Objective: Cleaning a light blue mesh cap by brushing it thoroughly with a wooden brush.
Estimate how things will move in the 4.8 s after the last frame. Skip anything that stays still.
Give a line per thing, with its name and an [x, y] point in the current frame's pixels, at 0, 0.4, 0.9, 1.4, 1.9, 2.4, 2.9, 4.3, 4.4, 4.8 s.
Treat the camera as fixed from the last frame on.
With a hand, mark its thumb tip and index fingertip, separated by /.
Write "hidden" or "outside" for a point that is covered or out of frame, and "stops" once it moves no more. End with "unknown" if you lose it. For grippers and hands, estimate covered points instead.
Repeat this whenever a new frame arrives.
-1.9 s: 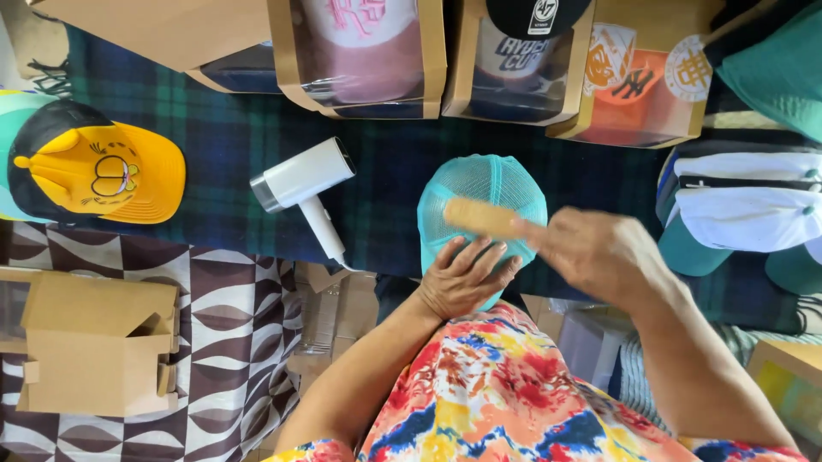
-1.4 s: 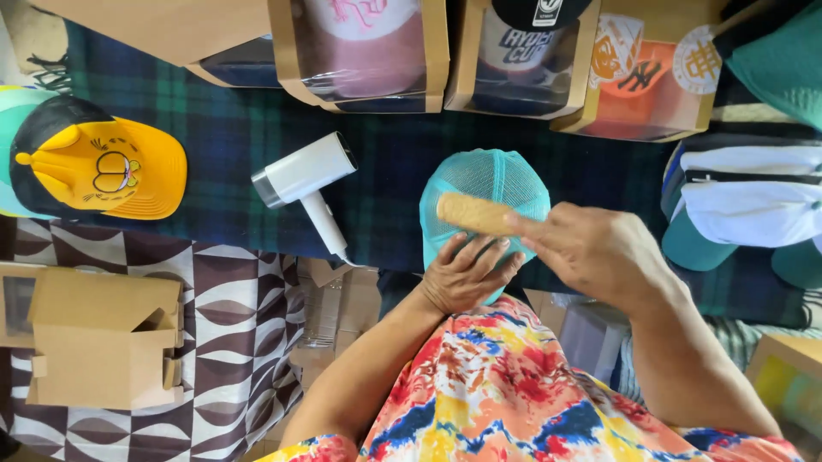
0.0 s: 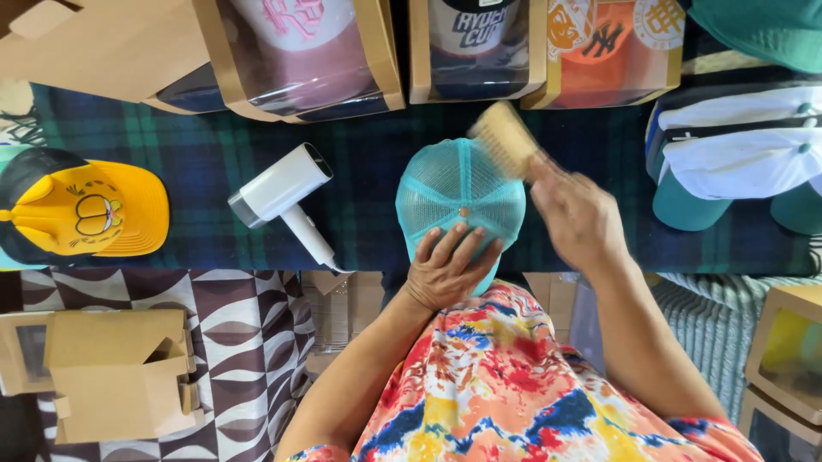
wooden brush: [509, 141] [526, 150] [515, 160] [495, 207] [528, 212] [531, 185] [487, 195] [485, 144] [467, 123] [471, 153]
left hand: [489, 259]/[508, 245] [487, 256]/[502, 245] [489, 257]/[501, 246] [490, 254]/[497, 248] [492, 257]/[498, 243] [492, 256]/[501, 245] [499, 261]/[504, 246] [447, 149]/[455, 132] [445, 134]/[436, 141] [442, 178]/[437, 156]
right hand: [535, 186]/[533, 169] [549, 181]/[546, 162] [536, 196]/[525, 187] [513, 258]/[513, 230] [528, 242]/[527, 226] [545, 217]/[543, 201] [523, 233]/[518, 207] [469, 248]/[470, 247] stops

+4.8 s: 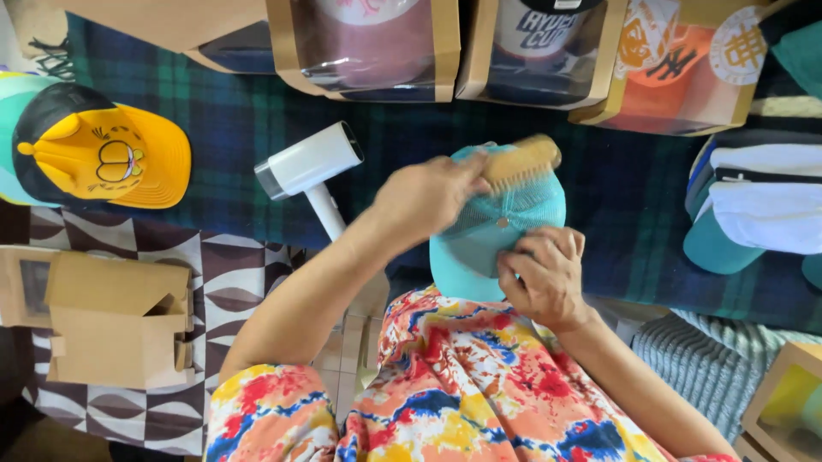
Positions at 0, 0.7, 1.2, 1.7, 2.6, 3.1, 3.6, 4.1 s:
wooden brush: [519, 163] [408, 208] [394, 214] [462, 188] [440, 147] [493, 131] stops
left hand: [484, 184]/[482, 160] [396, 237]/[389, 218] [391, 251]/[380, 220] [440, 239]/[449, 214] [403, 174]/[417, 148] [472, 134]/[465, 137] [471, 124]/[460, 131] [467, 129]/[468, 133]
right hand: [495, 261]/[502, 262] [486, 255]/[483, 227] [485, 259]/[495, 223] [494, 254]/[501, 234] [501, 251]/[501, 235] [504, 254]/[500, 237] stops

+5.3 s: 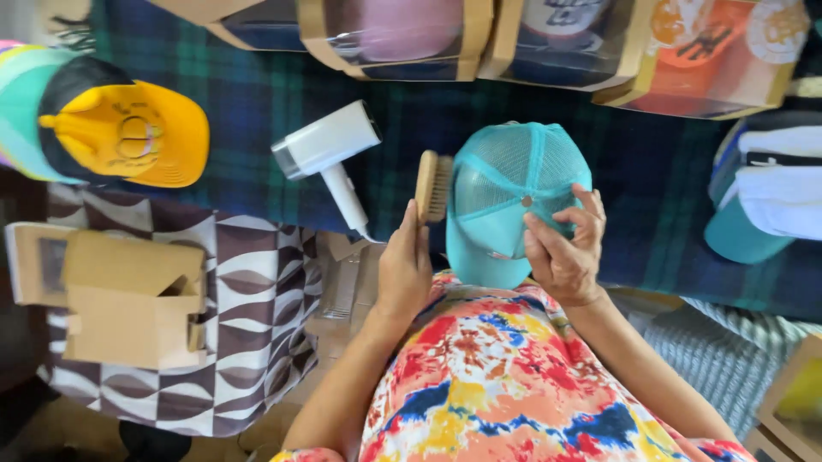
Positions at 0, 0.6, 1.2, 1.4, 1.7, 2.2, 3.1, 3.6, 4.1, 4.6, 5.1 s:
wooden brush: [432, 187] [442, 172] [448, 231] [474, 126] [531, 106] [485, 176] [566, 120] [564, 121] [577, 123] [602, 201] [576, 124]
left hand: [424, 233]/[413, 201] [462, 226]/[449, 214] [467, 250]/[466, 237] [468, 254]/[458, 261] [467, 253]/[461, 256] [466, 253]/[460, 255] [460, 253]/[455, 256] [460, 250]/[455, 254] [463, 250]/[458, 252] [470, 254]/[448, 233] [523, 254]/[515, 223]
right hand: [529, 230]/[528, 218] [476, 269]/[494, 221] [522, 281]/[482, 230] [513, 131]/[543, 137] [577, 130]/[569, 106] [574, 217]/[548, 201] [603, 150]/[599, 129] [595, 149]/[590, 133] [601, 170]/[605, 143] [598, 245]/[606, 225] [601, 170]/[605, 147]

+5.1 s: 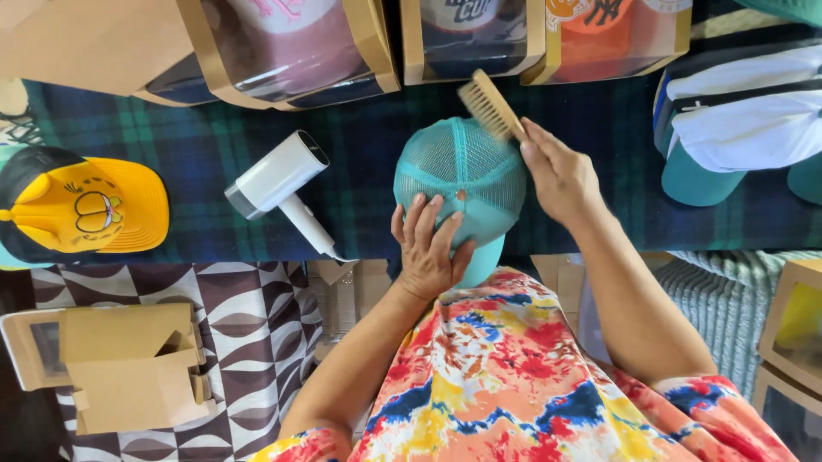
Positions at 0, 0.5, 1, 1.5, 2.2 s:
wooden brush: [493, 108] [535, 209] [511, 220] [549, 230] [456, 268]
left hand: [473, 242]/[458, 214] [472, 144]/[478, 122] [468, 137]/[476, 115] stops
right hand: [526, 146]/[527, 123] [538, 244]/[532, 258] [526, 264]/[539, 272] [552, 273]/[555, 277] [483, 289]/[498, 279]

